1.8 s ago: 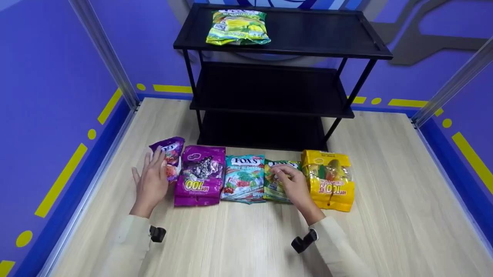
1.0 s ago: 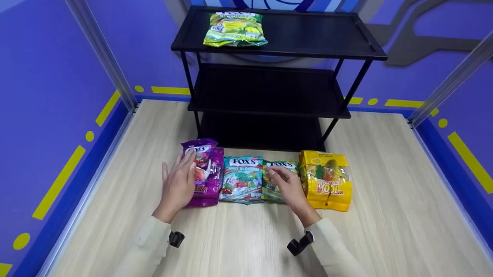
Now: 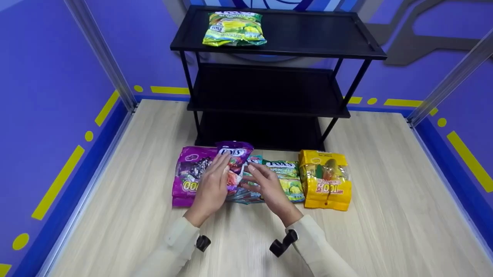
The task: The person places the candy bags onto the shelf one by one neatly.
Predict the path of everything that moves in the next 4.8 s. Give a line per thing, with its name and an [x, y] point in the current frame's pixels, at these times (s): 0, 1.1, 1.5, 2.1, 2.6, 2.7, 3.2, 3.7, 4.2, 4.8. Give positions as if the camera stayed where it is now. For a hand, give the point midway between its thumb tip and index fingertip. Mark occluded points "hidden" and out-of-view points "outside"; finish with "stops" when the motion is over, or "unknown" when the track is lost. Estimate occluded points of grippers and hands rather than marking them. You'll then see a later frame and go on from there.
purple Fox's Berries candy bag: [232, 167] [248, 171] [251, 171] [252, 170] [254, 170] [254, 170] [255, 168] [250, 156] [254, 150] [262, 144]
left hand: [232, 164] [249, 167] [237, 163] [237, 171] [240, 172] [241, 172] [241, 170] [238, 163] [242, 158] [246, 154]
right hand: [253, 168] [257, 165] [262, 165] [265, 164] [270, 163] [271, 163] [270, 161] [272, 162] [269, 163] [277, 157]

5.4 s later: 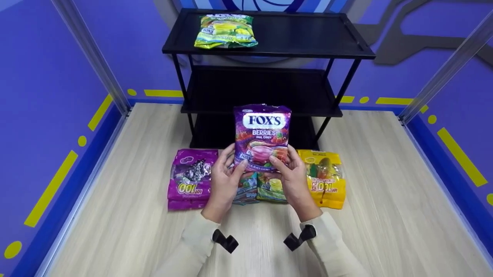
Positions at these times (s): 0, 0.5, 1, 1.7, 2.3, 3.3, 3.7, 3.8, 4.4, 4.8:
purple Fox's Berries candy bag: [262, 138] [267, 131] [272, 125] [280, 114] [285, 103] [291, 78] [291, 70] [293, 69] [293, 58] [294, 55]
left hand: [245, 154] [247, 147] [251, 140] [257, 130] [262, 123] [265, 106] [266, 99] [268, 97] [269, 83] [271, 81]
right hand: [278, 151] [287, 151] [289, 147] [297, 139] [303, 129] [312, 108] [315, 100] [317, 98] [319, 87] [319, 83]

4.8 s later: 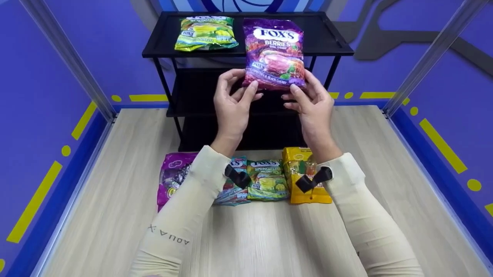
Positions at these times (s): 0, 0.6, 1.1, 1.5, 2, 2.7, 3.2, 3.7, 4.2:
purple Fox's Berries candy bag: [274, 54] [275, 49] [274, 45] [273, 44] [272, 42] [271, 38] stops
left hand: [252, 80] [255, 73] [256, 67] [255, 61] [251, 54] [250, 51] [249, 48] [250, 48] [247, 53]
right hand: [300, 80] [302, 72] [300, 66] [300, 61] [304, 54] [303, 50] [302, 50] [301, 50] [310, 52]

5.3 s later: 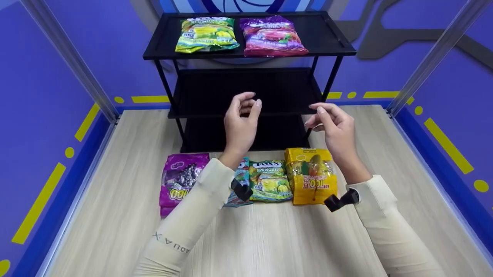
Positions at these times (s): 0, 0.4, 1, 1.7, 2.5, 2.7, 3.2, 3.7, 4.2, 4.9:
left hand: [260, 101] [262, 114] [264, 133] [272, 150] [284, 165] [286, 167] [291, 171] stops
right hand: [317, 110] [322, 126] [330, 147] [339, 161] [337, 169] [336, 169] [332, 171] [331, 171] [332, 170] [336, 165]

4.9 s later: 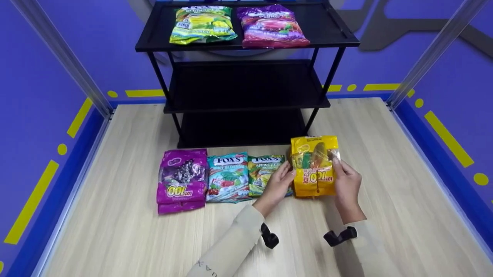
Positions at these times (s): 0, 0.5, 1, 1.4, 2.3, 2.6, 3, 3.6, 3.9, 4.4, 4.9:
yellow Lot 100 candy bag: [315, 166] [312, 162] [305, 159] [301, 158] [293, 151] [293, 149] [294, 145] [294, 143] [292, 141] [291, 136] [288, 129]
left hand: [293, 167] [290, 162] [285, 159] [281, 160] [273, 152] [272, 150] [272, 148] [274, 149] [272, 147] [273, 144] [272, 136]
right hand: [336, 160] [337, 156] [329, 154] [324, 154] [311, 158] [308, 158] [308, 156] [310, 153] [308, 152] [305, 147] [302, 138]

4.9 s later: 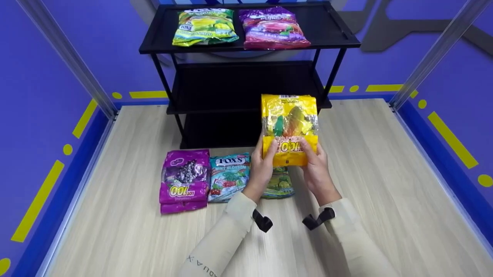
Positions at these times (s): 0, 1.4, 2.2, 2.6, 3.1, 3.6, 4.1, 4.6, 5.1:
yellow Lot 100 candy bag: [290, 129] [287, 120] [287, 116] [288, 115] [289, 112] [289, 109] [287, 109] [288, 107] [287, 104]
left hand: [273, 137] [268, 127] [269, 131] [270, 128] [271, 126] [270, 121] [268, 120] [271, 117] [270, 115]
right hand: [304, 139] [304, 125] [306, 121] [310, 123] [315, 133] [315, 130] [311, 127] [311, 126] [309, 123]

